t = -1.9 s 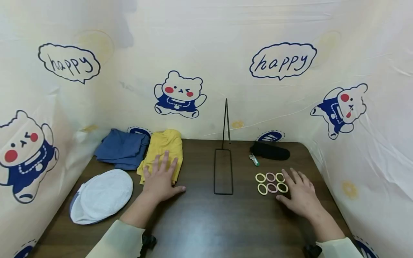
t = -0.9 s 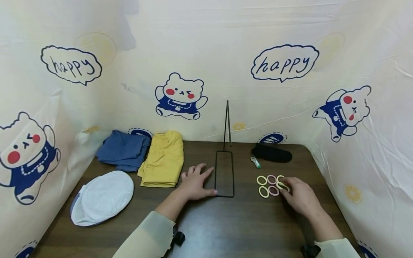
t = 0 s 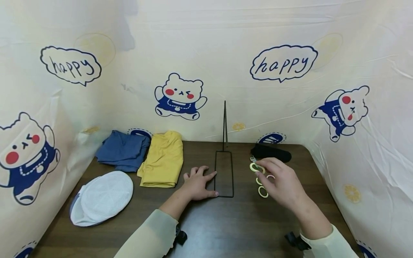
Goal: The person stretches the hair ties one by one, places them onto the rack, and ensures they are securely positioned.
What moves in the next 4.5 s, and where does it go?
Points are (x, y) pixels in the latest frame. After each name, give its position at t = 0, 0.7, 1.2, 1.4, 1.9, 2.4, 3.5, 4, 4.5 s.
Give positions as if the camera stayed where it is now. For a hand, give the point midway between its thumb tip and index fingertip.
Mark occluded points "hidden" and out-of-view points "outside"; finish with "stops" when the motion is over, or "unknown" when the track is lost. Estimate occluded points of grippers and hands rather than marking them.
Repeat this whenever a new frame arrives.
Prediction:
yellow hair tie: (257, 168) (238, 153) (233, 147) (232, 146) (233, 141) (232, 131) (229, 114) (227, 110) (226, 108)
right hand: (249, 170) (229, 155) (224, 149) (223, 148) (224, 143) (224, 133) (222, 116) (222, 111) (232, 120)

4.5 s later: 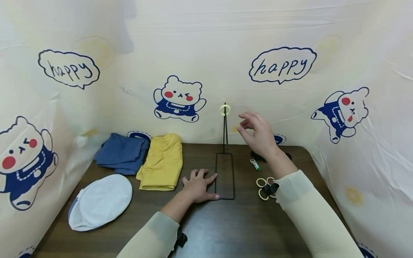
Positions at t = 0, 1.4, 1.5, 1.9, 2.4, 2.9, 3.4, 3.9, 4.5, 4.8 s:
yellow hair tie: hidden hidden hidden (281, 182) (281, 182) (280, 180) (280, 175) (270, 168) (255, 162) (247, 160)
right hand: (231, 122) (260, 165) (262, 167) (271, 174) (274, 181) (274, 179) (274, 175) (264, 170) (249, 165) (241, 163)

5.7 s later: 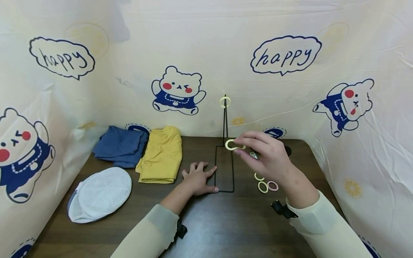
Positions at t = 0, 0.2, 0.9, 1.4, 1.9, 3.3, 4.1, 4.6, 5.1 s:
yellow hair tie: (234, 145) (233, 143) (230, 131) (228, 119) (226, 108) (225, 105) stops
right hand: (228, 148) (226, 146) (223, 134) (222, 122) (221, 111) (241, 132) (251, 157) (258, 169) (263, 173)

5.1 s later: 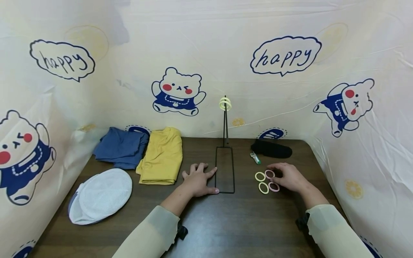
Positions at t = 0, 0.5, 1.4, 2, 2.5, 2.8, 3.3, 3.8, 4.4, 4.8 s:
pink hair tie: (270, 174) (270, 172) (258, 160) (249, 152) (237, 144) (234, 142) (230, 142) (230, 132) (227, 112) (228, 107)
right hand: (263, 174) (263, 172) (253, 160) (243, 153) (233, 145) (230, 143) (224, 142) (224, 132) (221, 114) (221, 108)

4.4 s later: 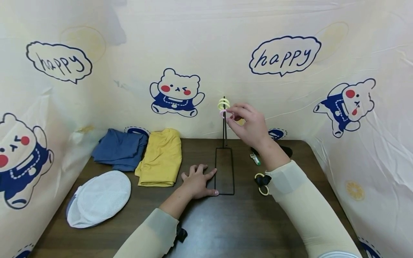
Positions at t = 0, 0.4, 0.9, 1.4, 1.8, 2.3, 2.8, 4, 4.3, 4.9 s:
pink hair tie: (273, 187) (273, 187) (273, 187) (273, 187) (273, 187) (273, 187) (273, 187) (274, 182) (270, 177) (259, 168)
right hand: (220, 115) (220, 109) (227, 117) (237, 133) (245, 146) (255, 161) (260, 176) (266, 182) (263, 177) (253, 171)

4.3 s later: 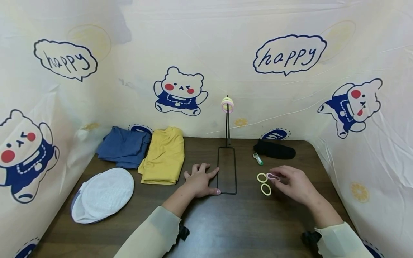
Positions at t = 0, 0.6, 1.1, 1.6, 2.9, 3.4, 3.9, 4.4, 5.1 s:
pink hair tie: (273, 176) (262, 168) (251, 163) (241, 156) (232, 126) (229, 114) (229, 110) stops
right hand: (265, 177) (255, 171) (244, 164) (234, 156) (224, 130) (222, 116) (224, 113) (236, 128) (251, 151)

